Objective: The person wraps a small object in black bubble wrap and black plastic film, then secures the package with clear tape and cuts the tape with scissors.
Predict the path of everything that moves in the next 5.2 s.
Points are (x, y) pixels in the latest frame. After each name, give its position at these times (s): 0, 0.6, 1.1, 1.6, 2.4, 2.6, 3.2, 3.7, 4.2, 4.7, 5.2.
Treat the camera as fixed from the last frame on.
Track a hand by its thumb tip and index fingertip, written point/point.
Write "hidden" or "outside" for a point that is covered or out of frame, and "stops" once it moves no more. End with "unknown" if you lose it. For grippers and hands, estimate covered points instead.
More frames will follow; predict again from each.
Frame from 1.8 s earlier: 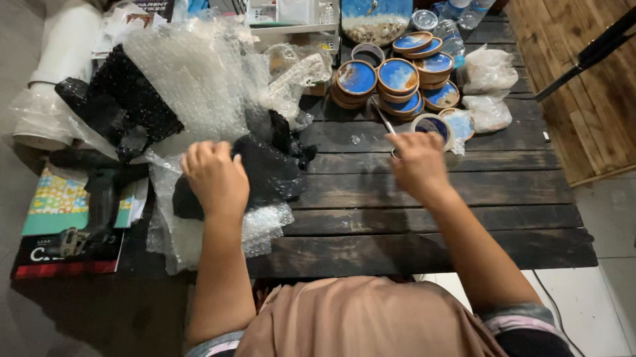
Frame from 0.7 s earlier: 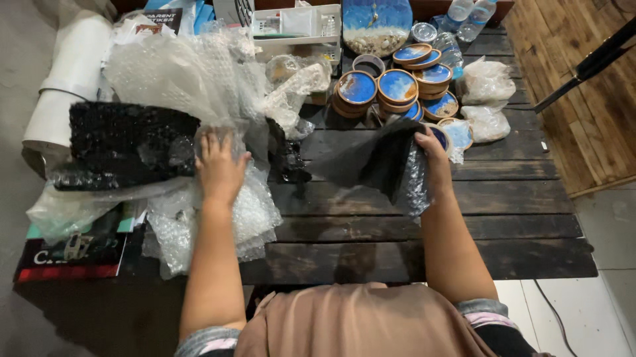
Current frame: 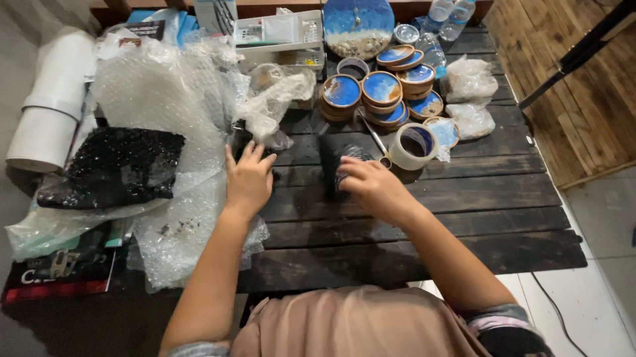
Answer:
black bubble wrap strip: (341, 164) (332, 173) (343, 180) (350, 179) stops
clear tape roll: (412, 147) (412, 147) (412, 147) (418, 139) (434, 125) (423, 118) (338, 138) (338, 142) (350, 140) (355, 138) (341, 139)
left hand: (269, 175)/(276, 160) (301, 206)/(299, 195) (340, 188)/(334, 164) (341, 190)/(334, 167) (338, 186)/(333, 165) (346, 181)/(343, 161) (315, 138)/(322, 139) (313, 145)/(322, 138) (345, 162)/(345, 142) (351, 173)/(357, 163) (334, 156)/(336, 144)
right hand: (350, 185)/(343, 185) (384, 193)/(380, 193) (371, 181)/(371, 163) (376, 181)/(378, 168) (419, 154)/(427, 145) (413, 148)/(420, 136) (366, 151)/(361, 136) (347, 167)/(343, 159) (364, 149)/(357, 142) (388, 134)/(365, 131) (344, 172)/(350, 166)

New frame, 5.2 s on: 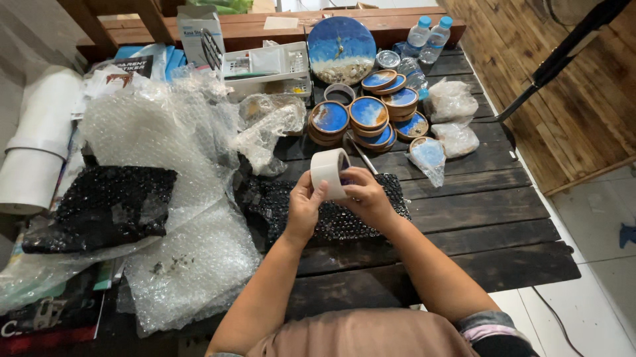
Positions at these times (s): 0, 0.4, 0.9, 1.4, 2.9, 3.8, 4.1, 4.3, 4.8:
clear tape roll: (331, 174) (337, 177) (336, 189) (327, 181) (339, 184) (344, 192) (342, 193) (341, 193) (334, 189)
left hand: (324, 182)/(326, 170) (341, 197)/(340, 186) (316, 196)/(319, 176) (300, 179)/(315, 173) (335, 187)/(337, 188) (334, 183)/(339, 190) (330, 180)/(334, 190) (328, 179)/(332, 191) (326, 179)/(329, 190)
right hand: (336, 198)/(341, 191) (351, 207)/(344, 167) (385, 148)/(377, 135) (341, 196)/(346, 164) (364, 172)/(355, 165) (368, 166)/(363, 174) (366, 167)/(363, 175) (364, 169)/(361, 176) (372, 162)/(361, 166)

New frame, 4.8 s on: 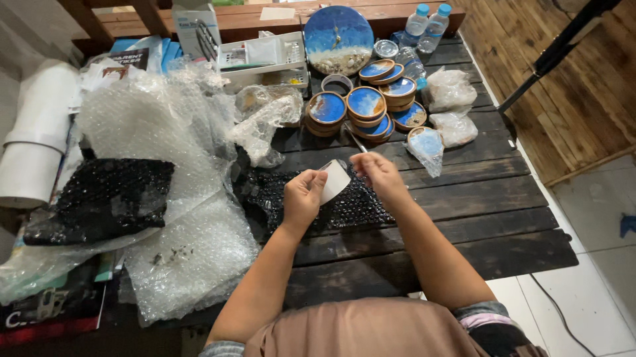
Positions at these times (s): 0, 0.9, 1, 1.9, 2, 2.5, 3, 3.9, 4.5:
left hand: (323, 172)/(327, 182) (318, 169)/(321, 184) (319, 170)/(321, 185) (321, 170)/(324, 186) (320, 169)/(323, 185) (314, 169)/(318, 183) (328, 189)/(326, 191) (330, 182)/(328, 187) (335, 185)/(324, 172)
right hand: (370, 154)/(359, 158) (352, 168)/(348, 173) (352, 166)/(347, 171) (351, 166)/(350, 168) (350, 167)/(348, 170) (353, 167)/(348, 171) (351, 168)/(358, 164) (359, 167)/(367, 165) (346, 151)/(347, 150)

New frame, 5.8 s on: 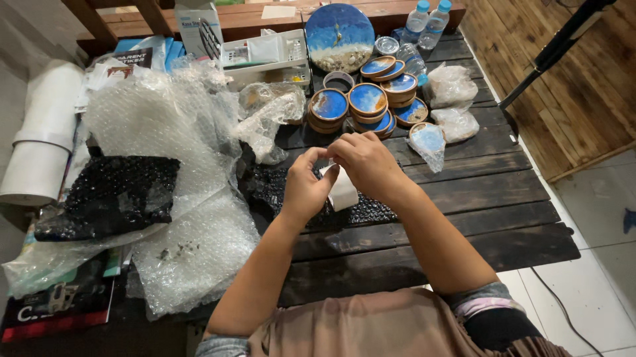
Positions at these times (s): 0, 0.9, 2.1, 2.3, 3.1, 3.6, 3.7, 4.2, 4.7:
metal scissors: (358, 141) (358, 141) (399, 126) (393, 152) (389, 173) (394, 188) (384, 190) (371, 178) (380, 181)
left hand: (338, 168)/(332, 156) (332, 170)/(333, 167) (330, 171)/(336, 167) (332, 176)/(336, 161) (330, 184)/(336, 156) (331, 185)/(335, 156) stops
right hand: (330, 158)/(336, 159) (382, 151)/(383, 146) (397, 141)/(390, 127) (402, 165)/(380, 152) (378, 197)/(380, 188) (399, 225)/(408, 202) (403, 230)/(407, 202) (399, 215)/(406, 187) (410, 196)/(414, 191)

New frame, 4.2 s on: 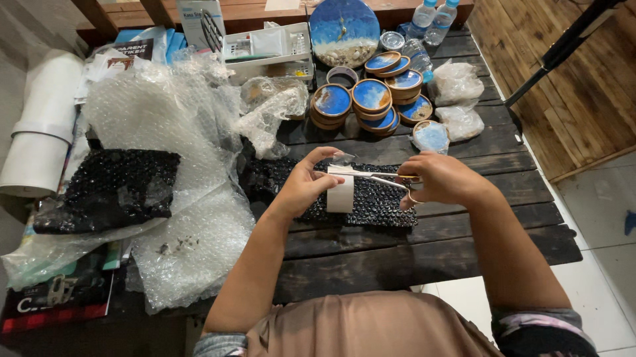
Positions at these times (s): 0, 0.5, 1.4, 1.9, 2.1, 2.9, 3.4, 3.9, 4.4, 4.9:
clear tape roll: (340, 189) (340, 189) (340, 185) (338, 186) (335, 182) (329, 177) (343, 136) (349, 130) stops
metal scissors: (378, 177) (384, 180) (373, 173) (370, 177) (368, 169) (364, 174) (376, 155) (380, 146) (380, 142) (437, 160)
small crumpled clear bubble wrap: (267, 118) (267, 118) (267, 118) (267, 118) (267, 118) (267, 118) (278, 117) (288, 119) (285, 116) (282, 114)
left hand: (336, 182)/(339, 151) (335, 184)/(339, 150) (335, 187)/(337, 151) (338, 174)/(327, 153) (337, 168)/(319, 141) (336, 166)/(303, 141) (348, 148)/(309, 113) (358, 141)/(331, 108) (339, 167)/(324, 135) (303, 162)/(292, 135)
right hand: (401, 212)/(409, 185) (414, 194)/(417, 189) (386, 189)/(393, 177) (388, 186)/(392, 178) (383, 179)/(393, 173) (385, 182)/(387, 174) (389, 164)/(386, 149) (390, 153)/(391, 141) (392, 150)/(393, 131) (320, 163)/(314, 151)

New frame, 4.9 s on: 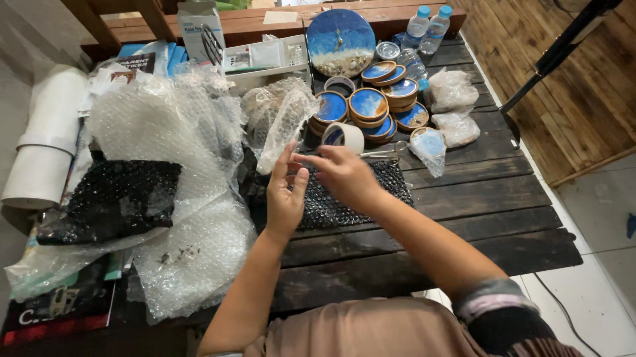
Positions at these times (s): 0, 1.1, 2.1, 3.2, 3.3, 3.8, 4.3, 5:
clear tape roll: (343, 140) (349, 180) (403, 143) stops
small crumpled clear bubble wrap: (281, 124) (285, 128) (289, 126) (282, 107) (285, 104) (284, 99) (285, 119) (285, 120)
blue resin wooden coaster: (330, 106) (330, 106) (330, 106) (330, 106) (330, 100) (330, 99) (353, 143) (332, 196)
left hand: (303, 170)/(291, 144) (319, 199)/(301, 170) (325, 200)/(311, 168) (277, 123)/(253, 107) (280, 125)/(254, 108) (300, 144)/(277, 113) (315, 171)/(297, 146) (316, 188)/(288, 166)
right hand: (320, 171)/(313, 160) (354, 169)/(362, 166) (409, 133)/(412, 142) (304, 121)/(302, 118) (318, 114)/(320, 100) (315, 123)/(326, 84) (356, 142)/(352, 118) (335, 225)/(333, 169)

